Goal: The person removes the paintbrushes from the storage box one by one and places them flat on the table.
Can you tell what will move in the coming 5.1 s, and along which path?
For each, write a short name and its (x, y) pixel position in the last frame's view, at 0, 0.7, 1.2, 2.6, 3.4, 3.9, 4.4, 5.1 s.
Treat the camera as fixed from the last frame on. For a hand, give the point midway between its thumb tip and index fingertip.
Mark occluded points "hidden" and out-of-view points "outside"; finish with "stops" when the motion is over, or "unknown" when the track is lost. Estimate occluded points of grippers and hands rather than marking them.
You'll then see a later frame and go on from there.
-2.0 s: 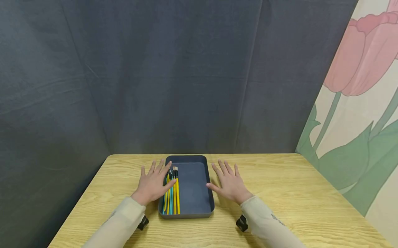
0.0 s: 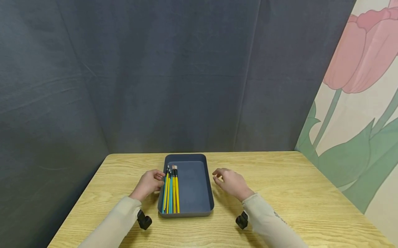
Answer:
right hand: (218, 177) (211, 170) (201, 164) (183, 178) (180, 183) stops

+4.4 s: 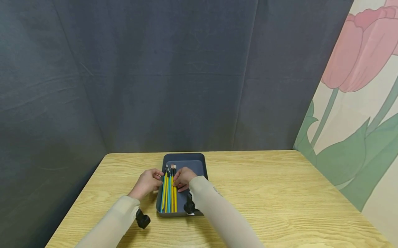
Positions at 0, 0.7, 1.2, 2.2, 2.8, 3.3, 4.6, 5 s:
yellow flat paintbrush: (175, 189) (176, 189) (176, 189) (185, 180) (205, 172) (218, 174) (217, 186) (217, 186)
right hand: (178, 183) (178, 184) (178, 183) (187, 173) (209, 164) (222, 167) (221, 179) (221, 179)

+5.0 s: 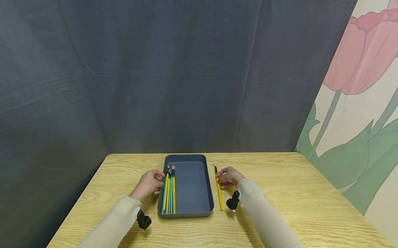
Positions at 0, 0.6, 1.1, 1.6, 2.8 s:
right hand: (222, 181) (222, 180) (224, 177) (224, 174) (186, 167)

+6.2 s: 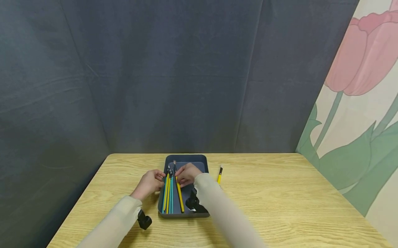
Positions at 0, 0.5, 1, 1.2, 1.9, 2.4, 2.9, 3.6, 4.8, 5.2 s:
yellow paintbrush with brown bristles: (178, 187) (192, 175) (221, 176) (225, 180) (229, 184) stops
right hand: (180, 179) (196, 166) (225, 167) (229, 171) (232, 177) (232, 178) (232, 178) (231, 178) (229, 165) (213, 157)

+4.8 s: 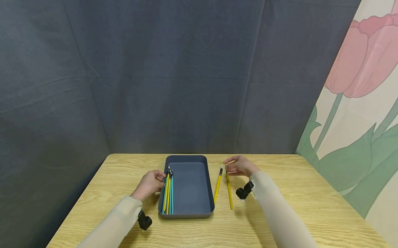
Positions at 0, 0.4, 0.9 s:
right hand: (229, 166) (213, 158) (191, 159)

